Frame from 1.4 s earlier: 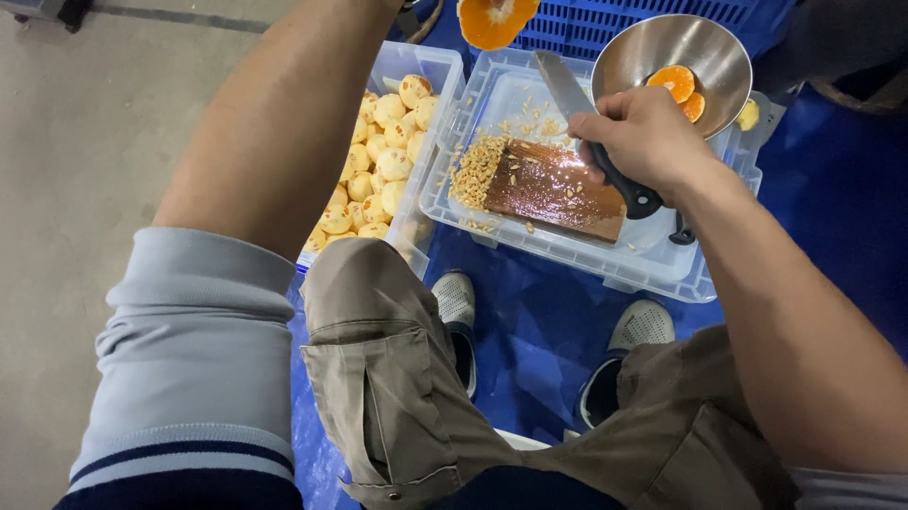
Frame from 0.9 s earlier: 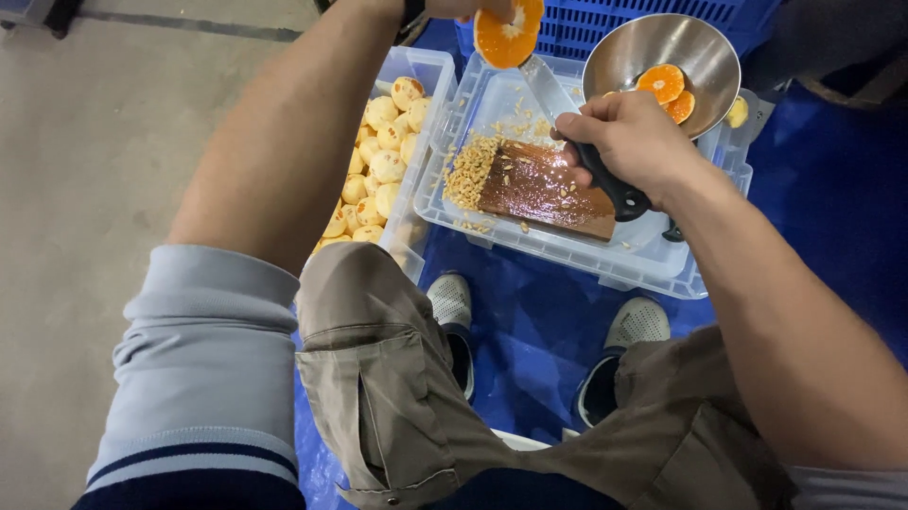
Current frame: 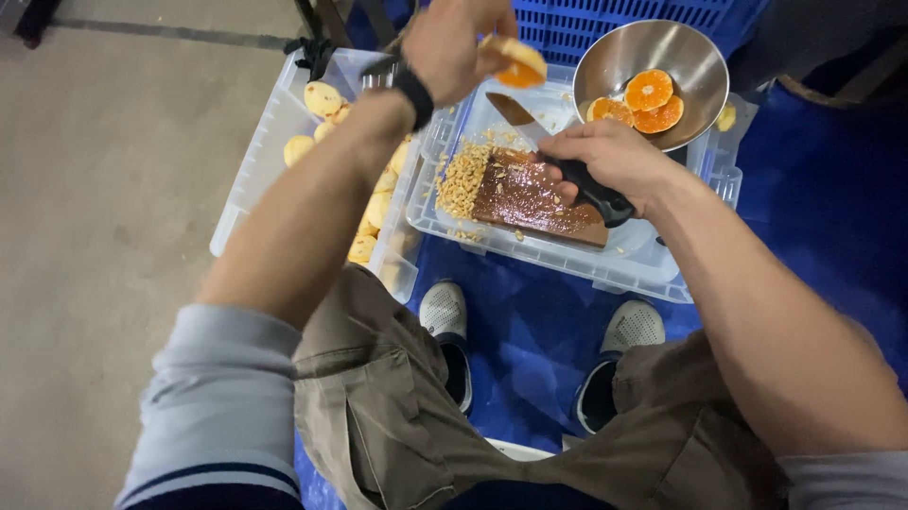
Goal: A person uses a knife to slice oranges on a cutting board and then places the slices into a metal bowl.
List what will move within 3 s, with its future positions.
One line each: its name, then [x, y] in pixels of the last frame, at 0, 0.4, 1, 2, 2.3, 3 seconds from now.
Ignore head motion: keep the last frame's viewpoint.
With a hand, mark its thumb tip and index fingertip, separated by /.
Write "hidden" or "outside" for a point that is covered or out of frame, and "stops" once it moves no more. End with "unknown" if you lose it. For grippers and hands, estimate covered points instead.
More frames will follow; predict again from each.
black-handled kitchen knife: [556, 156] [558, 170] [551, 185] [595, 202] [608, 205] [594, 204]
peeled orange half: [516, 62] [499, 103] [498, 134] [558, 121] [585, 99] [623, 118]
left hand: [511, 55]/[506, 44] [474, 122]/[481, 99] [487, 141]/[479, 112] [557, 114]/[561, 82] [593, 90]/[600, 58] [528, 92]/[529, 84]
right hand: [539, 146]/[545, 162] [538, 158]/[544, 177] [534, 183]/[536, 191] [600, 218]/[612, 227] [607, 216]/[618, 228] [584, 224]/[601, 226]

